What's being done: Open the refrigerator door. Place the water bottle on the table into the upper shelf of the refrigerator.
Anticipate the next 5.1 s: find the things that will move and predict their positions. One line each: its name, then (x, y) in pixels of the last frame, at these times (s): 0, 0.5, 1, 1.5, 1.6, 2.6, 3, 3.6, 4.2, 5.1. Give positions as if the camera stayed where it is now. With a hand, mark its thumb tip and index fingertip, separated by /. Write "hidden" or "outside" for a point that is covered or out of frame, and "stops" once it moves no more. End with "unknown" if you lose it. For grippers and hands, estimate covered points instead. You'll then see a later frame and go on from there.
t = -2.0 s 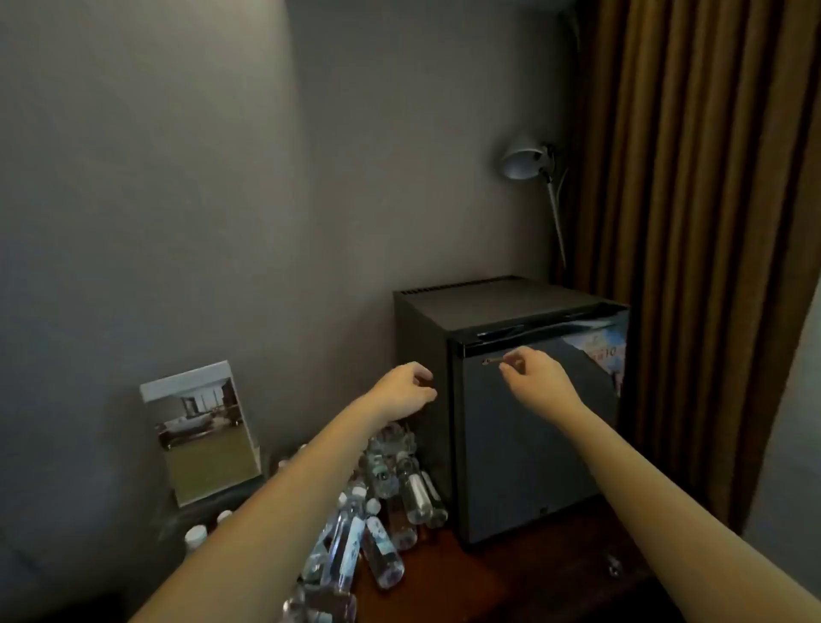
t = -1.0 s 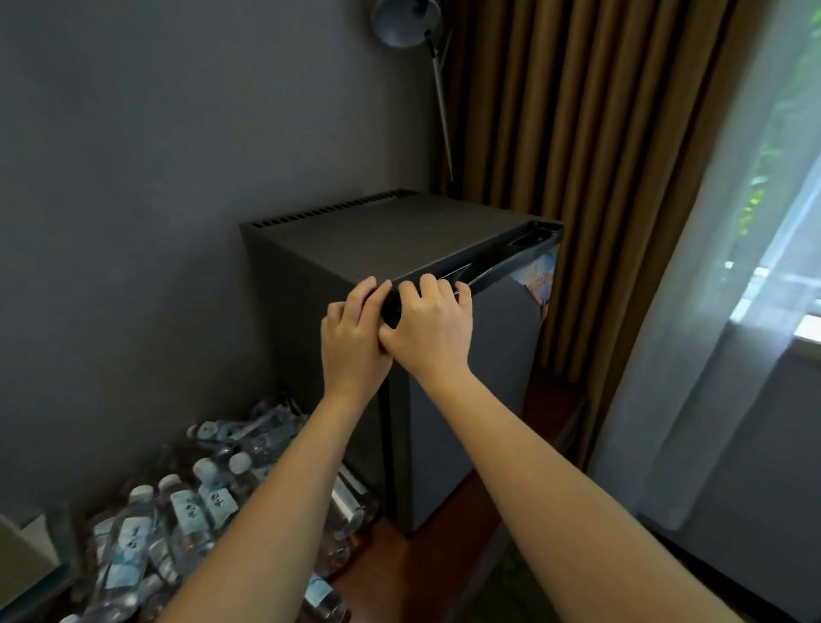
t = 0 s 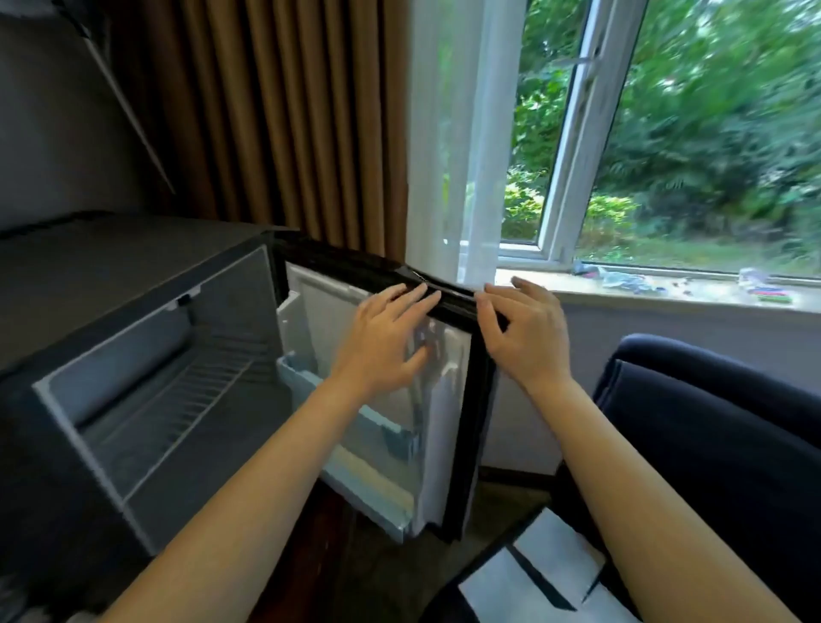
mini refrigerator door: (381, 396) (410, 332) (399, 304) (399, 288) (398, 285) hidden hidden hidden hidden hidden
clear water bottle with white cap: outside outside outside outside outside outside outside outside outside (219, 533)
left hand: (430, 343)/(435, 291) (372, 266)/(367, 242) (352, 248)/(352, 230) (334, 267)/(338, 242) (314, 289)/(320, 266) outside outside outside outside (215, 536)/(202, 510)
right hand: (483, 294)/(475, 296) (471, 241)/(504, 226) (434, 219)/(451, 201) (389, 237)/(387, 207) (368, 235)/(360, 205) outside outside outside outside/(37, 621) (235, 536)/(186, 513)

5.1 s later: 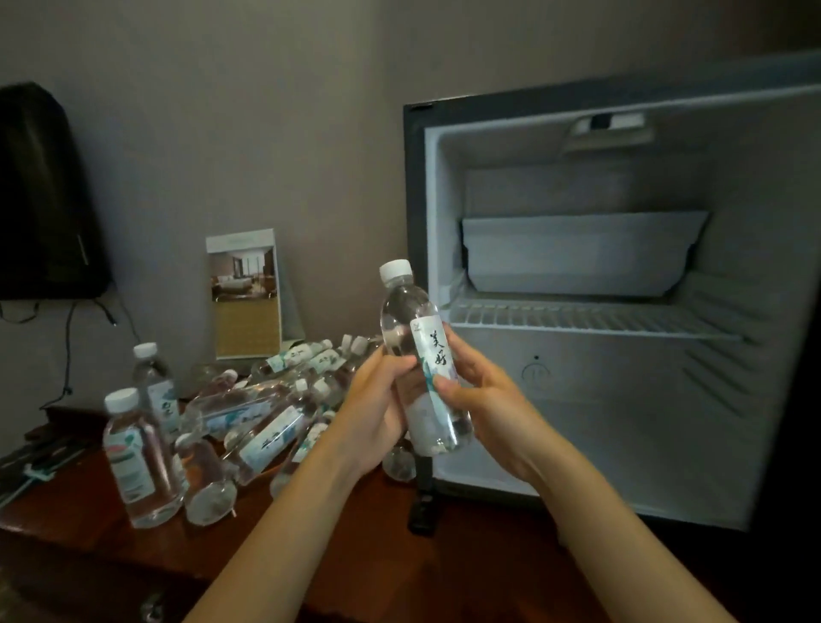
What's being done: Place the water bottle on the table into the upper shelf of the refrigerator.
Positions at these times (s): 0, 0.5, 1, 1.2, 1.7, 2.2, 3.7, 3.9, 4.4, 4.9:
clear water bottle with white cap: (423, 362) (550, 280) (520, 249) (512, 249) (503, 244) (489, 243) stops
left hand: (420, 360)/(440, 336) (542, 257)/(557, 243) (513, 245)/(509, 211) (507, 246)/(504, 216) (491, 250)/(496, 237) (487, 250)/(492, 245) (335, 386)/(346, 381) (328, 453)/(319, 434) (316, 458)/(295, 441) (313, 467)/(292, 460)
right hand: (430, 387)/(430, 323) (529, 317)/(572, 224) (493, 279)/(528, 229) (489, 277)/(518, 235) (486, 288)/(503, 261) (474, 283)/(495, 265) (386, 393)/(377, 407) (350, 448)/(345, 459) (333, 466)/(330, 459) (321, 479)/(318, 463)

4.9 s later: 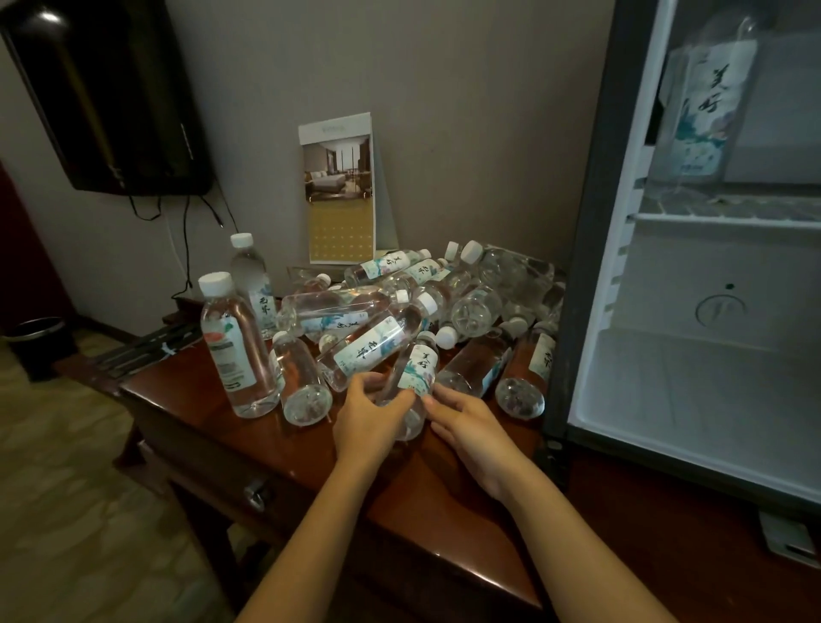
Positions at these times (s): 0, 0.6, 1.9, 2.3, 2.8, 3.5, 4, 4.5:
clear water bottle with white cap: (414, 379) (421, 386) (531, 444) (730, 371) outside outside (814, 74) (809, 77)
left hand: (411, 388)/(388, 377) (412, 380)/(402, 364) (556, 539)/(540, 438) (723, 488)/(701, 371) outside (775, 179)/(737, 151) (758, 164)/(742, 131) (749, 171)/(756, 121)
right hand: (422, 403)/(416, 384) (433, 391)/(437, 371) (496, 513)/(516, 429) (653, 446)/(698, 370) (813, 125)/outside (763, 135)/(812, 96) (768, 167)/(805, 120) (760, 176)/(805, 116)

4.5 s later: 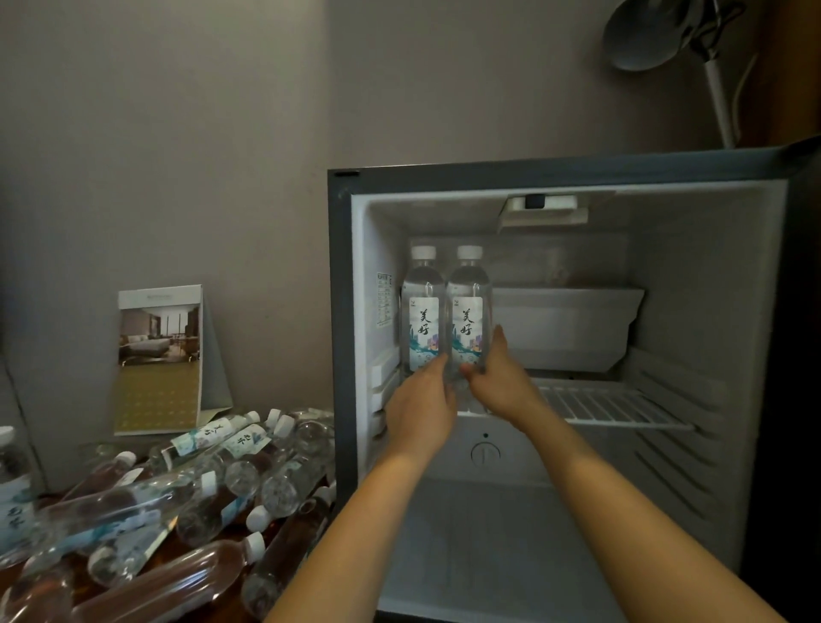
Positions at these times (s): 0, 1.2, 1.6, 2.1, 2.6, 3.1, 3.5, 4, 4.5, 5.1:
clear water bottle with white cap: (287, 552) (286, 547) (268, 561) (248, 595) (240, 572) (286, 503) (455, 368) (529, 326) (516, 321) (515, 317)
clear water bottle with white cap: (282, 489) (282, 489) (282, 489) (282, 489) (282, 489) (282, 489) (282, 489) (282, 489) (282, 489) (300, 494)
left hand: (447, 375)/(447, 341) (298, 585)/(273, 540) (234, 559)/(233, 571) outside/(213, 614) outside/(235, 590) (281, 611)/(274, 535) (467, 463)/(458, 400) (541, 390)/(532, 345) (500, 382)/(488, 350) (380, 438)/(396, 432)
right hand: (462, 372)/(480, 332) (304, 594)/(293, 560) (256, 573)/(276, 551) (212, 620)/(298, 545) outside/(258, 544) (264, 572)/(300, 481) (439, 431)/(473, 365) (520, 352)/(545, 319) (505, 352)/(525, 322) (465, 375)/(459, 384)

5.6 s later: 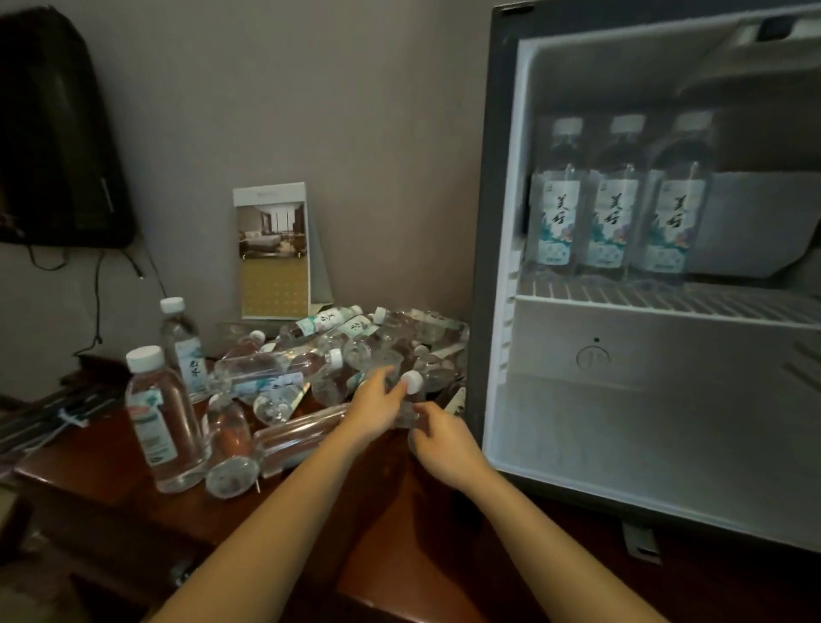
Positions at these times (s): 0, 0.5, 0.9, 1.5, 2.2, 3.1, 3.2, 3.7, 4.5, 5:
clear water bottle with white cap: (434, 372) (433, 366) (385, 370) (401, 402) (735, 221) (750, 217) (750, 216) (737, 213) stops
left hand: (407, 379)/(397, 367) (402, 376)/(396, 368) (347, 329)/(344, 309) (406, 310)/(406, 291) (697, 251)/(698, 220) (739, 292)/(710, 228) (742, 288)/(716, 237) (695, 282)/(697, 264) (566, 299)/(575, 295) (405, 400)/(401, 393)
right hand: (414, 426)/(406, 405) (416, 424)/(415, 396) (403, 416)/(420, 381) (379, 424)/(395, 374) (688, 261)/(749, 219) (718, 259)/(738, 226) (718, 256)/(746, 222) (711, 249)/(751, 217) (599, 291)/(594, 302) (421, 436)/(413, 408)

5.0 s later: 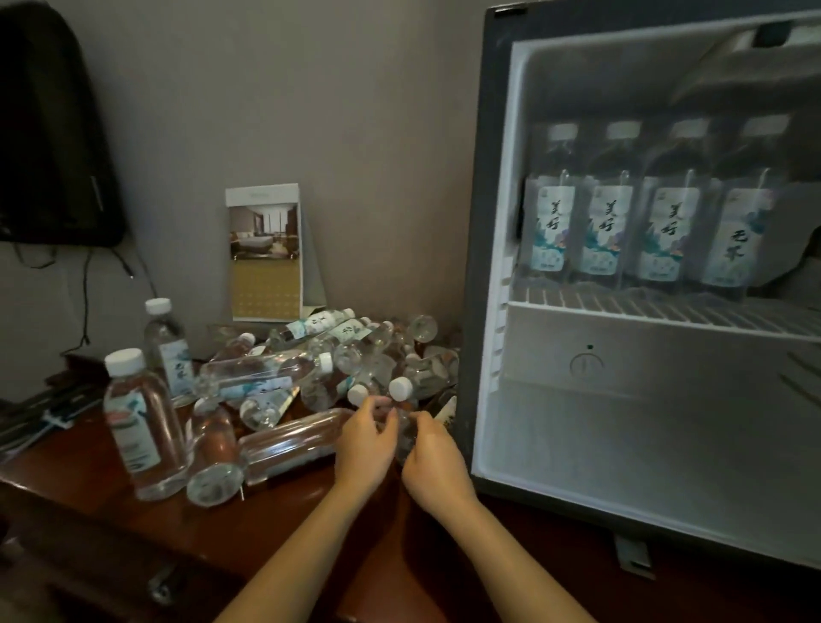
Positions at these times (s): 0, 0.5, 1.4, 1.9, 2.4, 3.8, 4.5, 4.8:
clear water bottle with white cap: (427, 376) (419, 375) (363, 391) (509, 320) (787, 230) outside outside outside
left hand: (394, 408)/(390, 400) (410, 382)/(401, 372) (341, 311)/(352, 290) (493, 250)/(489, 237) (811, 205)/(757, 184) (773, 296)/(774, 251) (735, 294)/(763, 277) (546, 337)/(593, 336)
right hand: (410, 445)/(402, 416) (397, 442)/(422, 385) (342, 436)/(365, 384) (467, 378)/(519, 308) (716, 288)/(811, 224) outside (785, 280)/(770, 261) (590, 344)/(573, 337)

